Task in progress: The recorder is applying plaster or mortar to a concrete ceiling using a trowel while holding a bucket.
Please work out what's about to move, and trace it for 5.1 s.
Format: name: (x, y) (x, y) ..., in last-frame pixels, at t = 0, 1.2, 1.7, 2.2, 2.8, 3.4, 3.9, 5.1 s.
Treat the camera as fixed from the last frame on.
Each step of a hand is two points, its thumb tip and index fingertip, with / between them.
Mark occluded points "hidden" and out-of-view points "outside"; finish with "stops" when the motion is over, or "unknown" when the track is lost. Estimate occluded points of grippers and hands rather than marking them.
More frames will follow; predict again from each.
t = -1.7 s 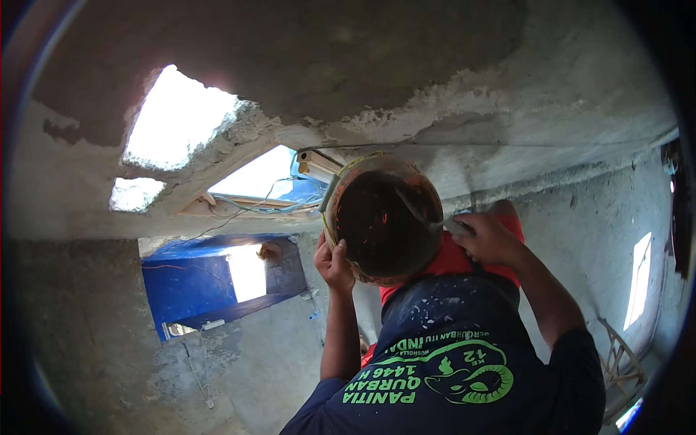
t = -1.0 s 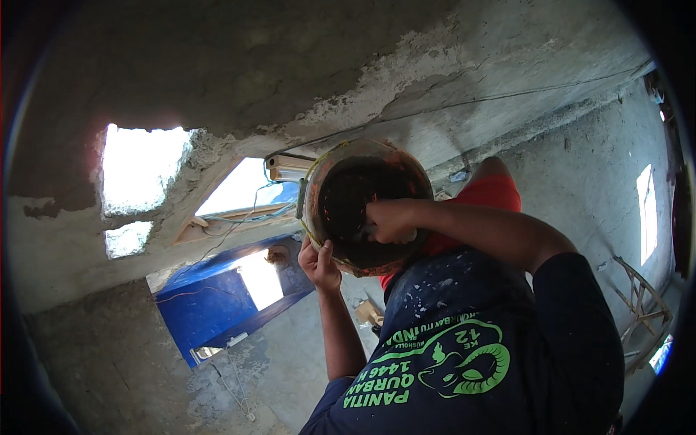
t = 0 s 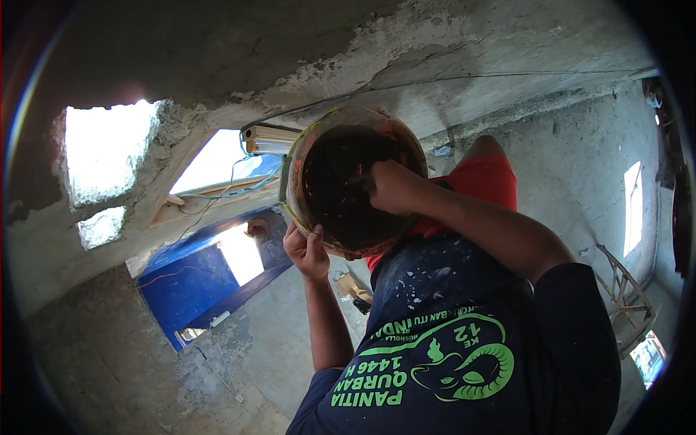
orange mortar bucket: (356, 182) (362, 179) (363, 180) (361, 184) (328, 198) (321, 208) (322, 207) (329, 205)
masonry trowel: (362, 179) (369, 166) (379, 180) (376, 190) (388, 157) (321, 98) (339, 97) (321, 80)
left hand: (318, 230)/(321, 218) (323, 220)/(326, 217) (327, 221)/(327, 224) (325, 229)/(328, 229) (304, 248)/(308, 237) (306, 265)/(302, 251) (307, 262)/(304, 250) (308, 257)/(308, 244)
right hand: (371, 189)/(377, 186) (392, 179)/(391, 174) (377, 184)/(390, 183) (396, 181)/(388, 201) (433, 181)/(411, 155) (339, 120)/(336, 103) (355, 123)/(355, 111) (336, 98)/(339, 85)

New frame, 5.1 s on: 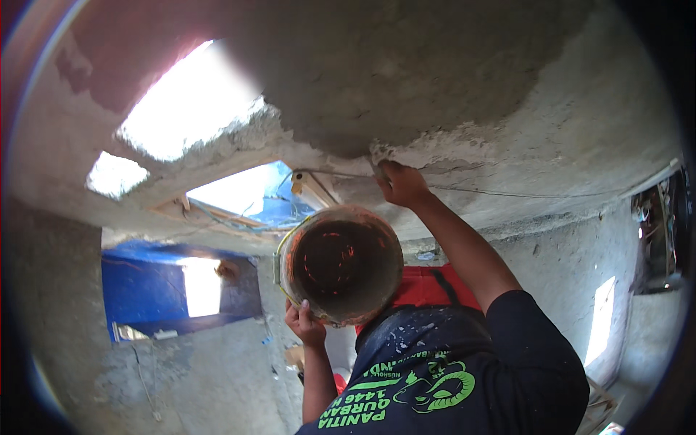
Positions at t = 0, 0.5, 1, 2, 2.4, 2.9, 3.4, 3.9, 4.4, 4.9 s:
orange mortar bucket: (341, 265) (349, 260) (364, 250) (356, 248) (349, 252) (348, 259) (351, 247) (345, 252) (380, 245) (370, 244)
masonry trowel: (372, 161) (442, 235) (446, 245) (418, 210) (407, 167) (442, 200) (442, 253) (436, 249) (384, 264) (384, 263)
left hand: (307, 304)/(310, 293) (319, 290)/(322, 284) (333, 267)/(336, 260) (324, 272)/(327, 267) (318, 281)/(323, 277) (319, 290)/(323, 285) (310, 266)/(314, 259) (311, 270)/(314, 270) (343, 248)/(346, 253) (318, 252)/(332, 260)
right hand: (378, 181)/(384, 171) (446, 250)/(453, 247) (464, 256)/(448, 268) (428, 230)/(434, 229) (410, 185)/(420, 178) (444, 216)/(455, 215) (458, 269)/(464, 253) (455, 264)/(460, 250) (411, 289)/(406, 266) (393, 212)/(398, 182)

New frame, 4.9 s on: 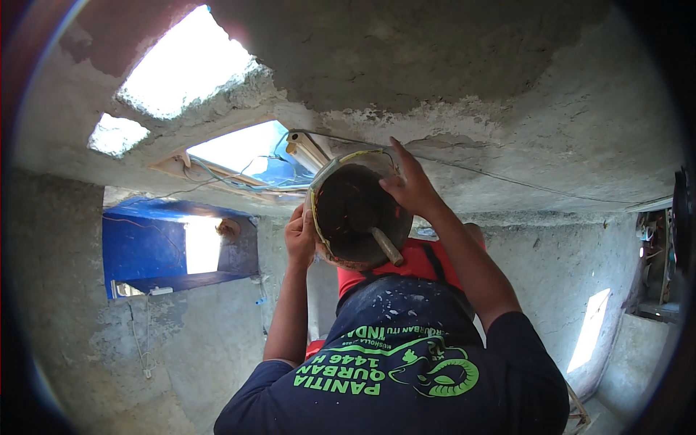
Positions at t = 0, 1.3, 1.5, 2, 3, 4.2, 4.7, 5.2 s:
orange mortar bucket: (360, 210) (393, 193) (375, 189) (315, 198) (387, 201) (403, 206) (416, 203) (421, 196)
masonry trowel: (373, 231) (399, 224) (391, 216) (342, 206) (405, 236) (410, 232) (415, 228) (418, 226)
left hand: (308, 214)/(322, 223) (389, 219)/(374, 235) (381, 220)/(362, 238) (333, 226)/(324, 253) (401, 207)/(388, 234) (388, 241)/(392, 246) (392, 235)/(397, 242) (394, 233)/(401, 244)
right hand: (386, 180)/(394, 150) (440, 240)/(443, 231) (450, 219)/(450, 206) (485, 149)/(486, 145) (486, 153)/(484, 150) (422, 187)/(433, 195) (443, 192)/(448, 204) (443, 199)/(450, 207)

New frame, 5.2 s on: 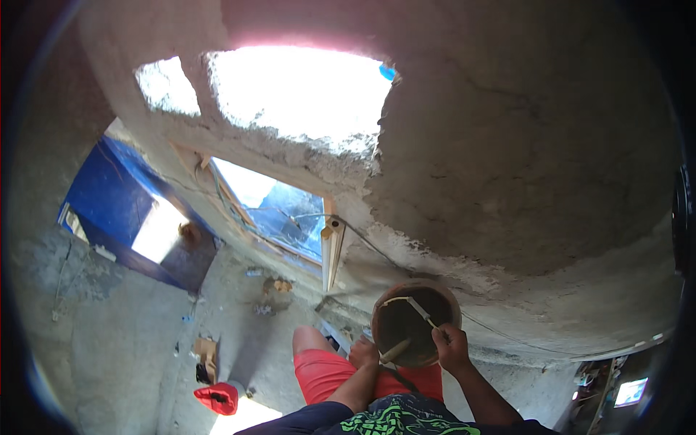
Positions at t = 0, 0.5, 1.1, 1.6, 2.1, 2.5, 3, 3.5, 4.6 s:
orange mortar bucket: (415, 323) (409, 331) (400, 322) (379, 322) stops
masonry trowel: (402, 346) (389, 348) (379, 326) (359, 331) (364, 328) (360, 329) hidden hidden (362, 330)
left hand: (362, 335)/(363, 346) (359, 334)/(357, 348) (352, 338)/(353, 348) (343, 342)/(348, 350) (348, 349)/(350, 357) (353, 351)/(356, 360) (359, 352)/(361, 361) (366, 358)/(366, 365) (357, 355)/(362, 364)
right hand: (434, 332)/(435, 340) (430, 343)/(433, 344) (393, 351)/(401, 344) (364, 344)/(373, 348) (365, 347)/(374, 350) (368, 351)/(375, 354) (369, 354)/(378, 358) (373, 370)/(378, 361) (373, 357)/(379, 363)

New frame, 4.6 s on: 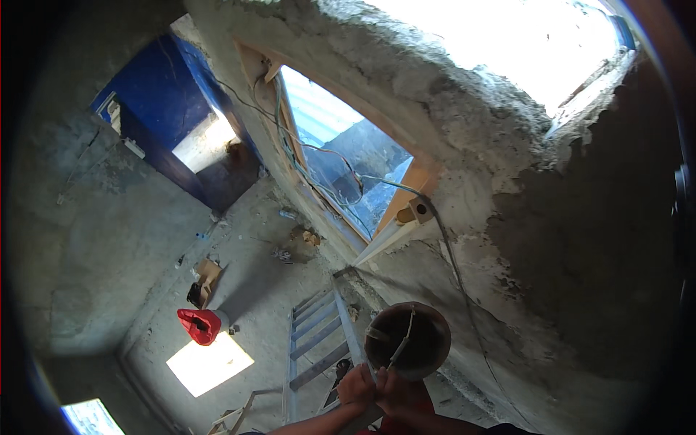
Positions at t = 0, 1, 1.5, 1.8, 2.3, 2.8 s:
left hand: (365, 366)/(365, 375) (377, 354)/(378, 361) (379, 350)/(380, 358) (364, 356)/(364, 360) (302, 415)/(299, 423) (297, 421)/(294, 428)
right hand: (380, 373)/(382, 379) (392, 358)/(397, 364) (392, 353)/(398, 358) (385, 352)/(393, 355) (361, 370)/(380, 362) (361, 377)/(378, 369)

